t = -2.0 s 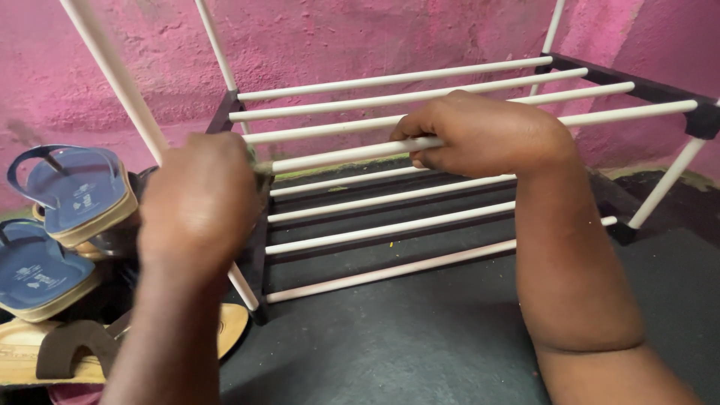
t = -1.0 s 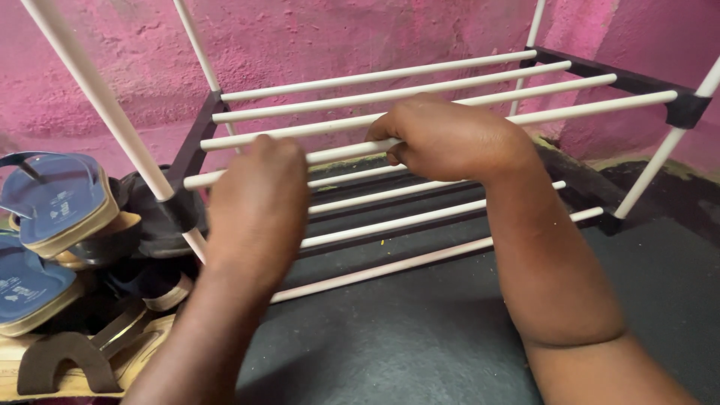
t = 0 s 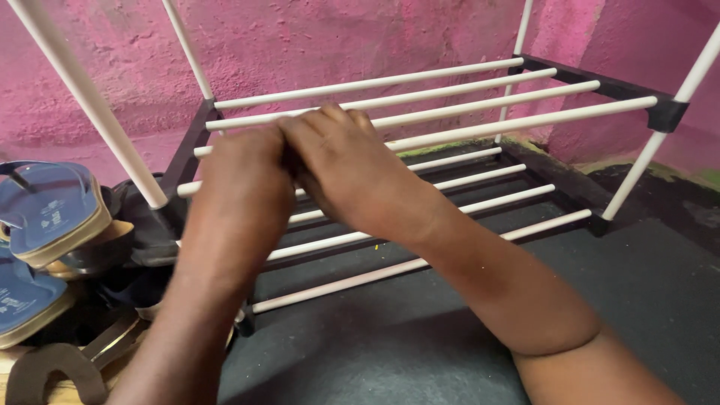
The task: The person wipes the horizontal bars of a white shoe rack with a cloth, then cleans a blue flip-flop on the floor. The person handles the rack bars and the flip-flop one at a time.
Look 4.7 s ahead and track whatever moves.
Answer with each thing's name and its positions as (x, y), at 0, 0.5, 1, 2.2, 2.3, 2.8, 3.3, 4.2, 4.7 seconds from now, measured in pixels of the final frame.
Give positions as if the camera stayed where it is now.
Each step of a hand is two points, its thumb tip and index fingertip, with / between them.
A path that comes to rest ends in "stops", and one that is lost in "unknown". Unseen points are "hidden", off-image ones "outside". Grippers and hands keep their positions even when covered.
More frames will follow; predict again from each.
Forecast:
small green cloth: (260, 176) (286, 163) (379, 139) (264, 170) (303, 158) (265, 170) (261, 174) (241, 130) (301, 127)
left hand: (289, 153)/(296, 149) (246, 186)/(227, 181) (245, 181)/(232, 193) (244, 178)/(235, 185) (250, 182)/(241, 187) (237, 182)/(239, 185) (235, 183)/(234, 186) (251, 169)/(239, 170) (263, 176)/(251, 181)
right hand: (295, 174)/(273, 118) (312, 151)/(287, 142) (411, 142)/(405, 146) (299, 201)/(293, 174) (332, 190)/(325, 181) (299, 192)/(291, 168) (302, 189)/(286, 182) (267, 195)/(251, 158) (294, 140)/(309, 119)

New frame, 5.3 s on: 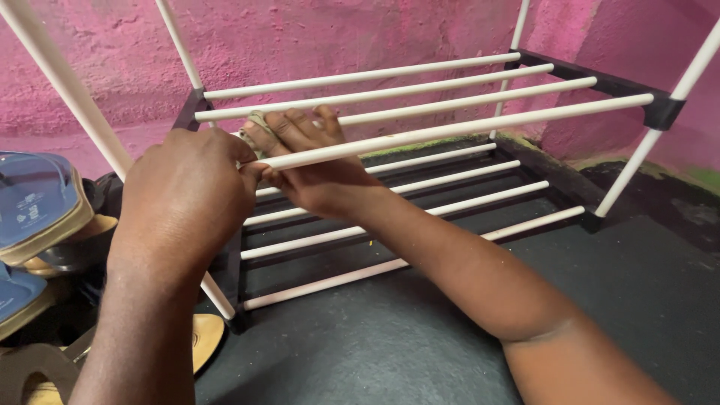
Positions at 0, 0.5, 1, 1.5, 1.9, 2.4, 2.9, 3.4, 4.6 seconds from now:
small green cloth: (255, 124) (277, 130) (302, 126) (358, 117) (515, 88) (520, 82) (330, 110) (321, 128) (310, 122)
left hand: (255, 168)/(248, 175) (256, 168)/(249, 177) (360, 215)/(335, 204) (317, 180)/(318, 116) (311, 178)/(316, 114) (310, 179)/(315, 112) (340, 187)/(333, 121) (315, 161)/(295, 107) (331, 173)/(305, 121)
right hand: (263, 174)/(252, 129) (285, 140)/(279, 118) (306, 138)/(311, 106) (359, 128)/(365, 104) (506, 103)/(518, 80) (501, 99)/(527, 69) (331, 154)/(339, 109) (327, 168)/(340, 112) (330, 179)/(326, 145)

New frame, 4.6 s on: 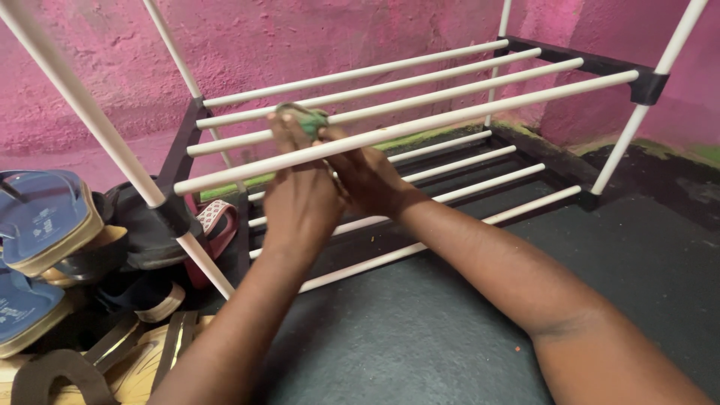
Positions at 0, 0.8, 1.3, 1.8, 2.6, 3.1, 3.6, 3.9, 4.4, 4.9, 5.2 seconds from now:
small green cloth: (305, 119) (348, 93) (354, 94) (477, 71) (395, 95) (506, 59) (448, 77) (373, 97) (351, 103) (310, 101) (298, 108)
left hand: (328, 168)/(299, 119) (340, 186)/(312, 128) (322, 153)/(304, 97) (352, 141)/(352, 92) (337, 134)/(322, 94) (329, 145)/(324, 93) (350, 139)/(344, 91) (378, 145)/(361, 107) (352, 120)/(359, 110) (318, 106)/(311, 103) (293, 111)/(287, 110)
right hand: (329, 175)/(321, 141) (357, 143)/(353, 105) (362, 132)/(358, 94) (477, 91)/(492, 49) (404, 110)/(404, 82) (489, 80)/(531, 46) (439, 103)/(459, 55) (370, 119)/(373, 80) (370, 124)/(356, 83) (339, 144)/(323, 93) (340, 156)/(320, 102)

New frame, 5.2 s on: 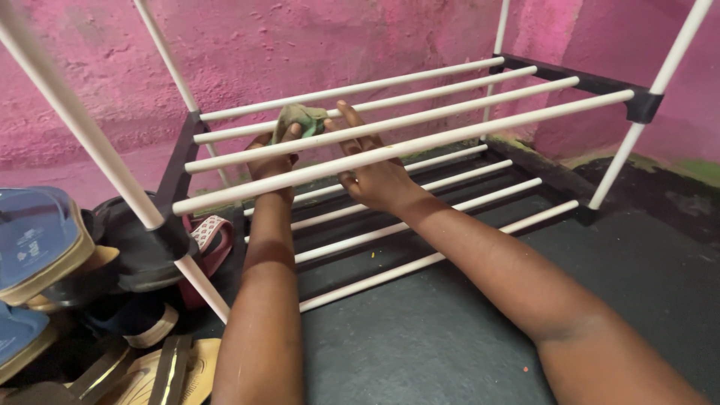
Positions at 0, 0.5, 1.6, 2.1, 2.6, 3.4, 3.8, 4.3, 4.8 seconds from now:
small green cloth: (300, 121) (206, 123) (360, 108) (496, 78) (409, 95) (380, 81) (430, 66) (472, 69) (371, 90)
left hand: (296, 125)/(288, 123) (217, 117)/(222, 115) (345, 135)/(339, 126) (293, 114)/(302, 113) (295, 114)/(303, 116) (296, 112)/(305, 120) (300, 115)/(309, 122) stops
right hand: (344, 171)/(325, 118) (349, 164)/(324, 118) (361, 135)/(359, 112) (495, 81)/(498, 62) (416, 116)/(408, 84) (382, 129)/(388, 87) (430, 99)/(446, 56) (452, 91)/(473, 44) (366, 125)/(365, 80)

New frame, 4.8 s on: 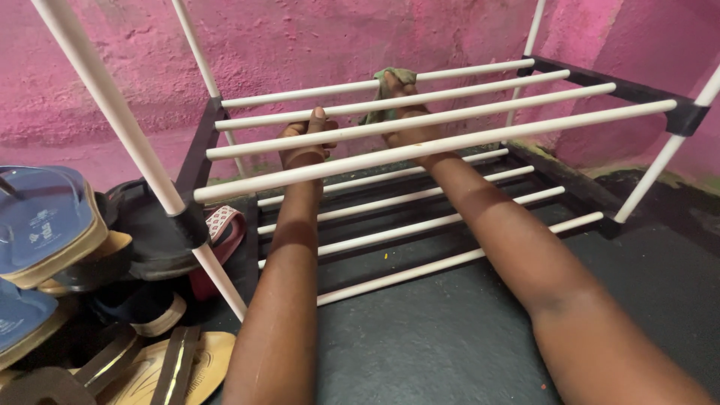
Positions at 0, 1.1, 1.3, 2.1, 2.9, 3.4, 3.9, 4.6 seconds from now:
small green cloth: (391, 85) (247, 102) (274, 104) (436, 235) outside outside outside hidden
left hand: (320, 108)/(329, 120) (301, 104)/(281, 114) (295, 107)/(290, 109) (465, 168)/(442, 200) (328, 29)/outside (188, 23)/outside (318, 58)/outside (331, 75)/outside
right hand: (384, 121)/(387, 75) (276, 150)/(266, 126) (307, 150)/(300, 130) (447, 229)/(458, 222) outside outside outside outside

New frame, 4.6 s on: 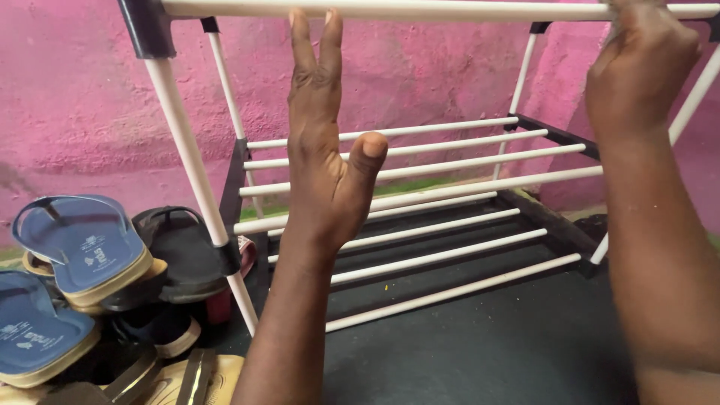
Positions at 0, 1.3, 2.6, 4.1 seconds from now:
small green cloth: hidden outside (311, 16) (448, 39)
left hand: (372, 156)/(329, 57) (441, 166)/(393, 66) (309, 51)/(328, 51) (422, 8)/(429, 8)
right hand: (633, 35)/(600, 5) (626, 35)/outside (357, 113)/(324, 47) (523, 123)/(516, 100)

